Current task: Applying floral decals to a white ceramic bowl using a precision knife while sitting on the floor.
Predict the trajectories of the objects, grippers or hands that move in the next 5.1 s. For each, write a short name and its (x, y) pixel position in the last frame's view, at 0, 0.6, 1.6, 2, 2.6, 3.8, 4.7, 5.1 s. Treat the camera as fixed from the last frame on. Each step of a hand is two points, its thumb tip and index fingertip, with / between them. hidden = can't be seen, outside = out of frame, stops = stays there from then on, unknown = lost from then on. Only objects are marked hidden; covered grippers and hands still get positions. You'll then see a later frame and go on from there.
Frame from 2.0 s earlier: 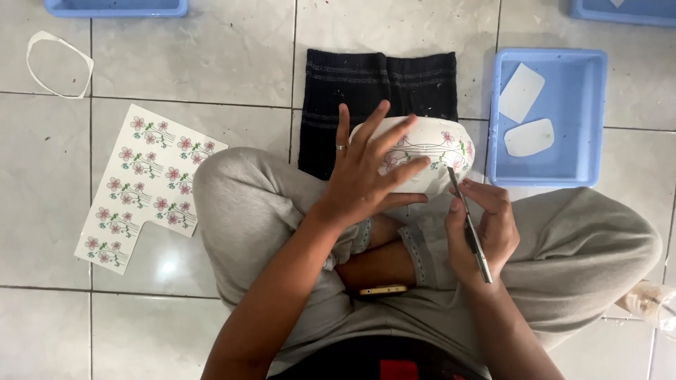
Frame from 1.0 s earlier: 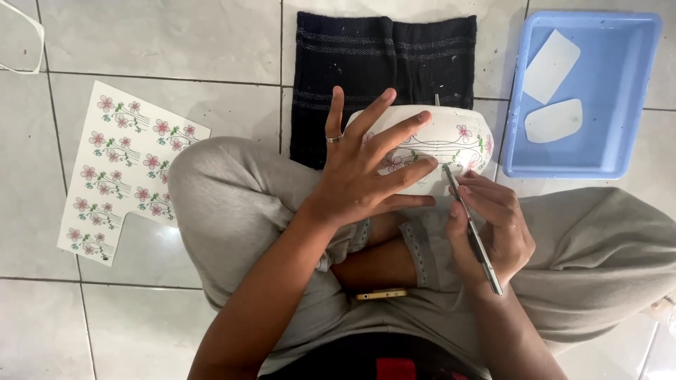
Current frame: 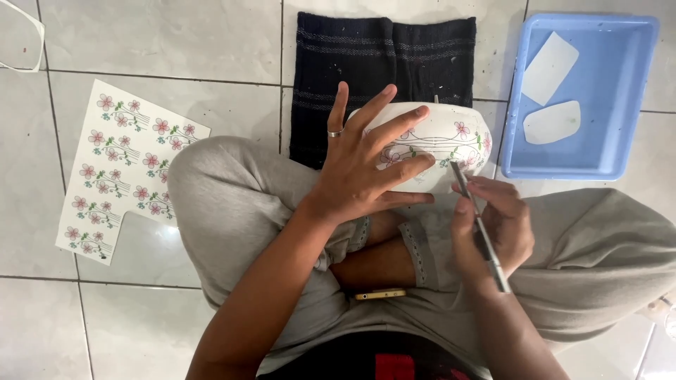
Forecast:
metal precision knife: (480, 226) (461, 226) (445, 233) (449, 237) (462, 240) (461, 235) (550, 179) (545, 186)
left hand: (440, 196)/(434, 158) (442, 195)/(442, 156) (424, 198)/(427, 162) (410, 205)/(413, 165) (414, 201)/(419, 163) (439, 200)/(438, 159) (434, 195)/(429, 171) (435, 196)/(438, 168)
right hand: (463, 199)/(481, 189) (444, 201)/(457, 190) (430, 203)/(436, 199) (428, 213)/(433, 213) (438, 216)/(447, 212) (439, 211)/(447, 203) (527, 162)/(529, 163) (513, 167)/(518, 168)

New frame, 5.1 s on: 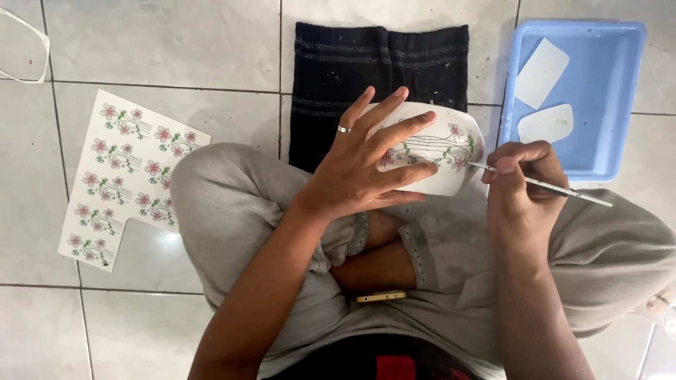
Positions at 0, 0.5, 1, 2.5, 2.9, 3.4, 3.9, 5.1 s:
metal precision knife: (537, 183) (556, 173) (559, 173) (513, 179) (511, 180) (513, 184) (484, 208) (465, 214)
left hand: (430, 195)/(432, 167) (436, 186)/(435, 170) (434, 196)/(438, 162) (429, 202)/(424, 163) (428, 199)/(422, 162) (428, 196)/(421, 160) (428, 191)/(420, 151) (440, 184)/(429, 143)
right hand: (505, 165)/(510, 166) (534, 153)/(541, 154) (539, 154)/(546, 157) (474, 170)/(488, 168) (474, 169)/(488, 168) (481, 167)/(493, 169) (446, 180)/(467, 192) (452, 184)/(468, 185)

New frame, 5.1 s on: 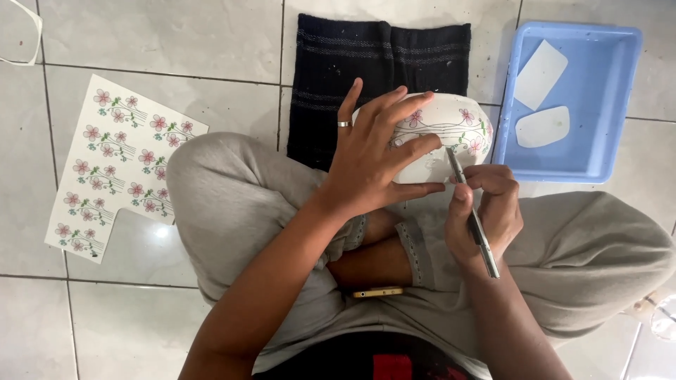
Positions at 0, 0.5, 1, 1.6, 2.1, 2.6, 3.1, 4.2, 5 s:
metal precision knife: (472, 212) (472, 212) (536, 193) (526, 187) (514, 186) (509, 183) (517, 179) (517, 184) (520, 177)
left hand: (446, 182)/(438, 141) (444, 187)/(433, 140) (447, 189)/(427, 164) (447, 191)/(428, 157) (450, 190)/(427, 150) (449, 189)/(429, 148) (448, 188)/(427, 148) (447, 186)/(425, 149) (447, 187)/(436, 164)
right hand: (461, 182)/(475, 184) (463, 185)/(475, 185) (504, 171)/(517, 168) (484, 172)/(498, 166) (475, 173)/(482, 168) (469, 173)/(480, 167) (480, 169)/(485, 163) (483, 171)/(490, 172) (488, 165)/(490, 162)

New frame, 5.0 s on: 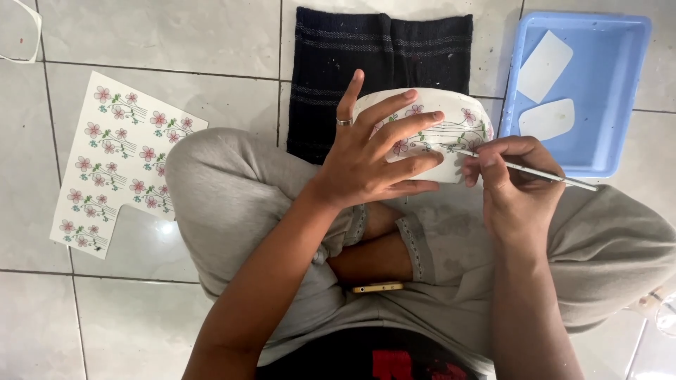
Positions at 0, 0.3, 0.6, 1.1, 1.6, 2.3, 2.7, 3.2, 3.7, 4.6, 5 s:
metal precision knife: (521, 168) (522, 169) (526, 172) (469, 210) (471, 205) (464, 204) (443, 204) (437, 207) (464, 222) (465, 223) (481, 228)
left hand: (447, 179)/(434, 155) (447, 178)/(436, 155) (447, 180)/(434, 155) (444, 186)/(425, 137) (448, 181)/(426, 133) (448, 175)/(422, 133) (454, 170)/(430, 126) (455, 178)/(429, 125) (454, 175)/(426, 128) stops
right hand: (488, 156)/(490, 153) (490, 158)/(495, 156) (496, 161)/(501, 156) (446, 181)/(467, 188) (446, 176)/(469, 181) (442, 177)/(461, 183) (434, 173)/(450, 177) (429, 177)/(440, 184) (446, 190)/(465, 195) (447, 191)/(466, 193) (461, 196)/(479, 195)

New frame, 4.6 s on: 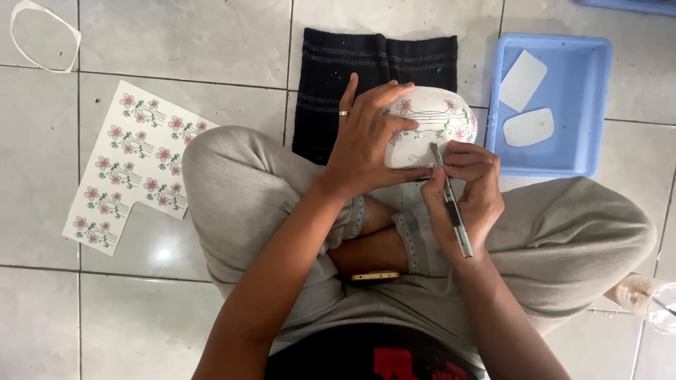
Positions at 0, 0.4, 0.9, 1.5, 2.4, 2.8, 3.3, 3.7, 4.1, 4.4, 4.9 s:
white ceramic bowl with floral decals: (418, 128) (416, 128) (409, 134) (408, 129) (411, 128) (410, 126) (400, 131) (390, 148) (378, 150) (393, 153) (396, 157)
metal precision knife: (451, 201) (466, 205) (503, 195) (498, 158) (493, 153) (491, 152) (506, 153) (518, 171) (441, 142) (455, 140) (457, 147)
left hand: (435, 168)/(413, 127) (432, 169)/(414, 124) (427, 173)/(423, 138) (428, 168)/(419, 144) (427, 170)/(419, 147) (429, 166)/(407, 151) (419, 172)/(421, 165) (385, 183)/(395, 178) (395, 198)/(406, 199) (384, 203)/(404, 199) (428, 191)/(432, 197)
right hand: (435, 174)/(451, 172) (447, 178)/(462, 174) (477, 178)/(486, 174) (464, 145)/(467, 144) (462, 148)/(465, 141) (460, 151)/(462, 144) (485, 141)/(477, 146) (502, 154)/(483, 146) (399, 185)/(431, 120) (416, 186)/(447, 121) (420, 192)/(446, 127)

